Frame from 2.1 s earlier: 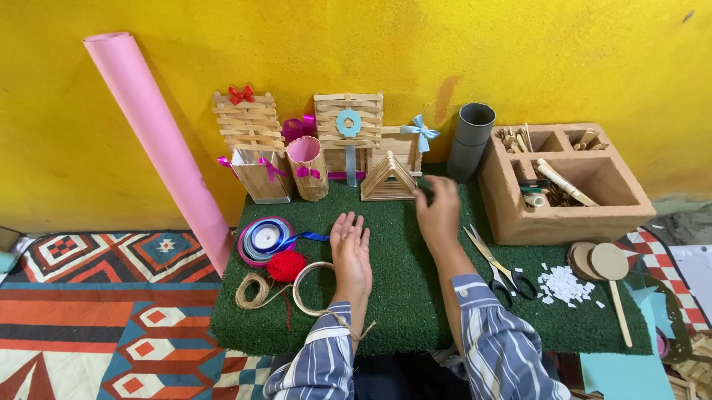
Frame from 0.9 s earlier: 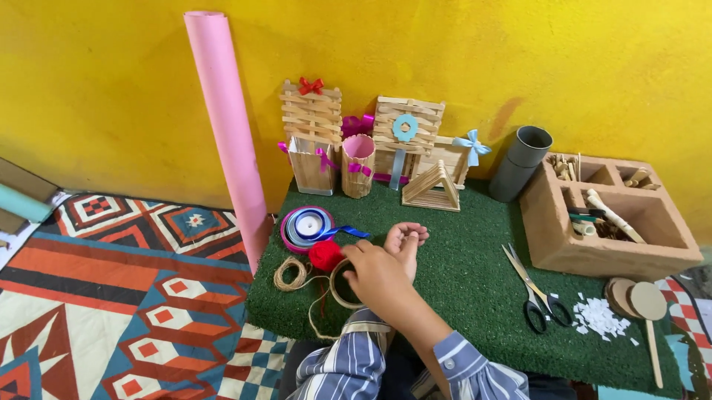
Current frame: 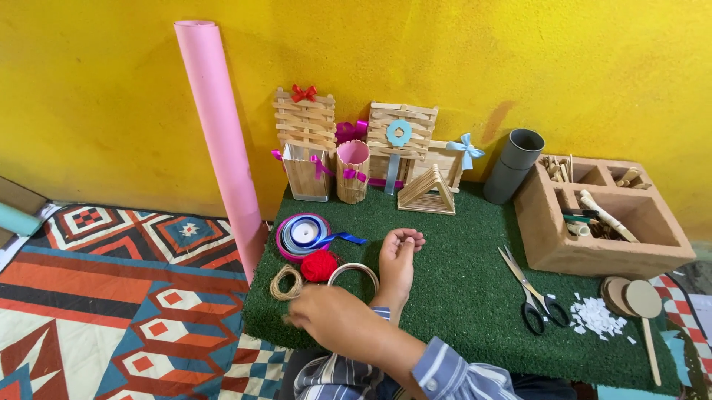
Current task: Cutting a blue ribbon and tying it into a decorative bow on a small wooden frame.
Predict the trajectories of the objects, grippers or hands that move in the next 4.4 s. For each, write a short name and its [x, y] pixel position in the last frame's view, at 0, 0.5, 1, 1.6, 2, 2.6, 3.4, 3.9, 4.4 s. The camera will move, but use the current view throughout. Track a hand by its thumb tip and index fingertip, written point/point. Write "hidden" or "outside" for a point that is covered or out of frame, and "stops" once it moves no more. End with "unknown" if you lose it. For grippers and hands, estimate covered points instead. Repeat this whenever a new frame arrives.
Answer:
blue ribbon spool: [304, 231] [304, 231] [306, 231] [294, 240] [286, 246] [412, 228] [419, 260] [421, 260] [413, 266]
black-handled scissors: [530, 291] [530, 291] [530, 291] [530, 291] [530, 291] [530, 291] [530, 291] [527, 293] [511, 313]
left hand: [410, 239]/[416, 234] [410, 240]/[413, 234] [411, 231]/[413, 226] [381, 251]/[382, 247] [404, 235]/[407, 230] [377, 232]/[387, 218] [436, 250]/[433, 246] [436, 248]/[434, 253] [421, 246]/[424, 246]
right hand: [293, 319]/[304, 323] [338, 286]/[334, 289] [324, 242]/[313, 232] [318, 242]/[309, 228] [314, 241]/[305, 246] [429, 239]/[425, 232] [479, 260]/[471, 259] [533, 318]/[541, 299] [523, 331]/[511, 299]

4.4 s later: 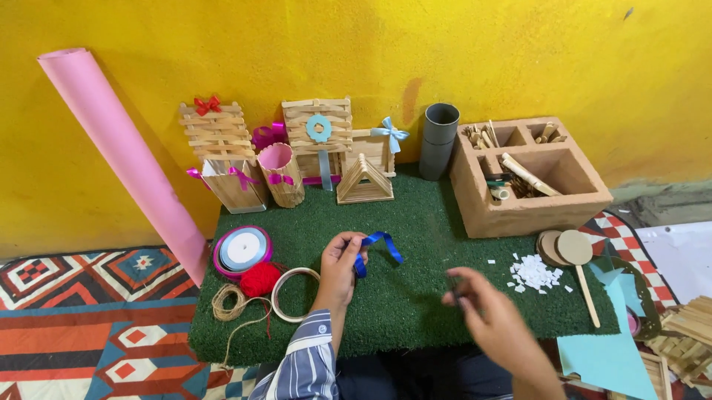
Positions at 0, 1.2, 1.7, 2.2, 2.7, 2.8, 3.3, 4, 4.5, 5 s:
blue ribbon spool: [356, 260] [362, 272] stops
black-handled scissors: [454, 288] [394, 285] [394, 286] [394, 289] [391, 292] [391, 293] [389, 296] [388, 289] stops
left hand: [359, 239]/[362, 239] [371, 248]/[374, 253] [369, 247]/[370, 252] [378, 256]/[379, 254] [376, 255]/[379, 256] [377, 255]/[378, 257] [374, 253]/[374, 252] [377, 258]/[377, 258] [377, 256]/[375, 259] [374, 255]/[371, 258]
right hand: [462, 304]/[448, 275] [383, 304]/[388, 303] [383, 305]/[389, 305] [383, 309]/[384, 305] [381, 311]/[379, 305] [380, 311]/[377, 305] [375, 312]/[371, 301] [373, 301]/[376, 299] stops

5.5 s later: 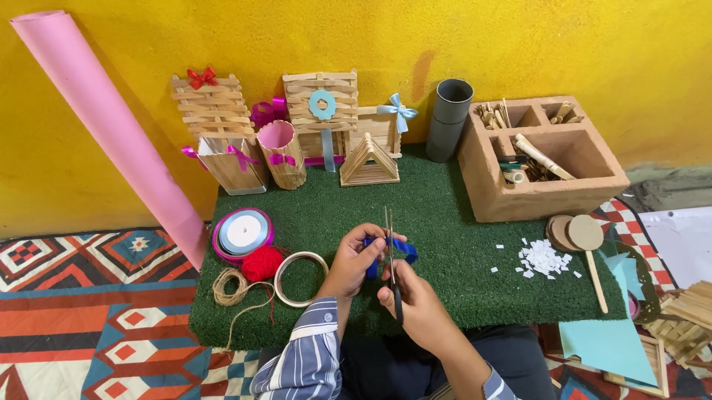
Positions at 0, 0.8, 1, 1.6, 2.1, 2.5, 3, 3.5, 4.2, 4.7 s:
blue ribbon spool: [370, 261] [368, 259] [366, 255] [370, 259] [369, 259] [369, 263] [368, 264] [370, 264] [361, 256] [343, 248]
short blue ribbon piece: hidden hidden hidden hidden hidden hidden hidden hidden [403, 224] [439, 259]
black-handled scissors: [393, 274] [392, 285] [397, 290] [398, 284] [396, 274] [400, 271] [398, 272] [398, 273] [398, 272] [450, 270]
left hand: [385, 242]/[384, 243] [376, 231]/[377, 229] [372, 229]/[373, 226] [379, 233]/[375, 230] [378, 237]/[376, 235] [383, 242]/[383, 239] [384, 241]/[383, 242] [386, 242]/[383, 247] [371, 227]/[374, 230] [338, 221]/[344, 224]
right hand: [378, 285]/[385, 287] [384, 300]/[378, 300] [390, 314]/[390, 314] [396, 305]/[388, 307] [381, 288]/[382, 288] [386, 284]/[388, 283] [382, 289]/[391, 289] [381, 289]/[396, 294] [408, 295]/[383, 290] [490, 281]/[423, 261]

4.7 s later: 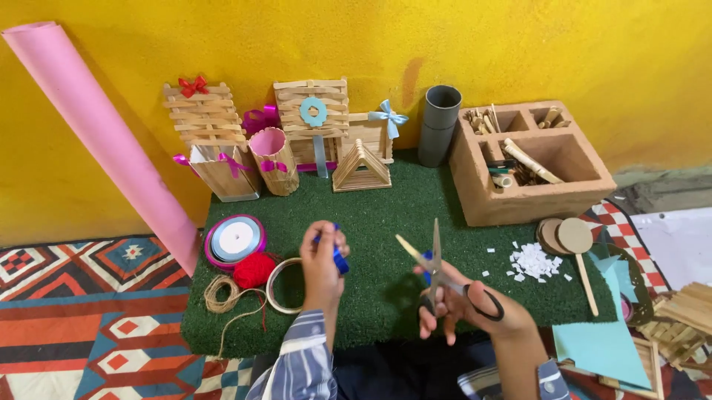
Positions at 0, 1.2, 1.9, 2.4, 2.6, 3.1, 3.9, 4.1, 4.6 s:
blue ribbon spool: [336, 254] [230, 236] stops
short blue ribbon piece: [428, 264] [395, 260] [347, 230] [335, 231] [338, 232] [348, 237] [369, 195] stops
black-handled scissors: [437, 276] [399, 276] [434, 272] [440, 246] [441, 245] [441, 245] [441, 245] hidden hidden
triangular wooden stick frame: [360, 170] [360, 170] [360, 170] [360, 170] [360, 170] [375, 225] stops
left hand: [330, 228]/[336, 231] [351, 272]/[342, 213] [346, 222]/[355, 211] [338, 223]/[340, 221] [345, 223]/[346, 220] [343, 230]/[348, 230] [366, 196]/[366, 186] [367, 196]/[367, 184] [367, 200]/[367, 178]
right hand: [478, 286]/[413, 267] [437, 278]/[395, 251] [419, 293]/[434, 274] [445, 256]/[446, 228] [377, 187]/[383, 151] [386, 220]/[388, 220] [381, 193]/[375, 193] [374, 202]/[373, 190] [376, 204]/[377, 199]

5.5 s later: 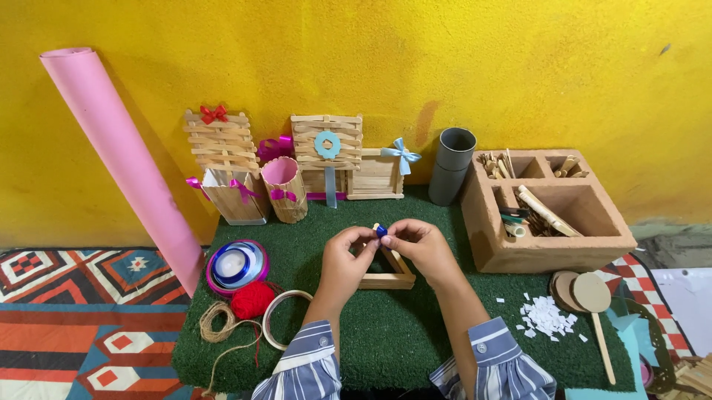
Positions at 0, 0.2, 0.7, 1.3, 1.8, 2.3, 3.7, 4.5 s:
triangular wooden stick frame: [383, 264] [383, 264] [383, 266] [383, 266] [375, 250] [376, 250] [380, 257] [381, 254]
left hand: [378, 243]/[380, 236] [377, 248]/[382, 244] [368, 250]/[368, 245] [379, 267]/[377, 219] [369, 261]/[366, 213] [380, 245]/[375, 222] [384, 250]/[377, 236] [379, 245]/[376, 240]

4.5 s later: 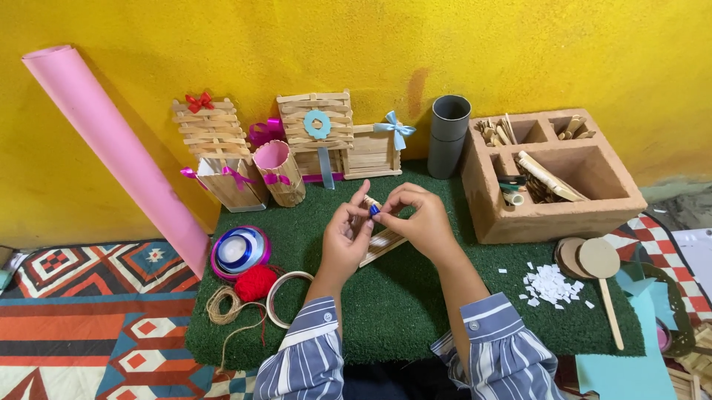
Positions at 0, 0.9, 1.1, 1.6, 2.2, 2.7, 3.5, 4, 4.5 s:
short blue ribbon piece: [374, 210] [377, 199] [382, 198] [374, 213] [390, 194] [379, 213] [367, 221] [360, 223] [366, 226]
left hand: [374, 224]/[369, 219] [346, 204]/[353, 194] [328, 202]/[347, 198] [372, 222]/[368, 212] [367, 222]/[360, 205] [357, 213]/[354, 204] [368, 222]/[367, 215] [363, 220]/[366, 219] [372, 227]/[369, 227]
right hand: [377, 218]/[381, 214] [382, 201]/[378, 175] [386, 196]/[385, 175] [375, 216]/[374, 194] [391, 194]/[393, 185] [381, 213]/[387, 200] [371, 224]/[374, 207] [372, 231]/[370, 215] [372, 230]/[372, 223]

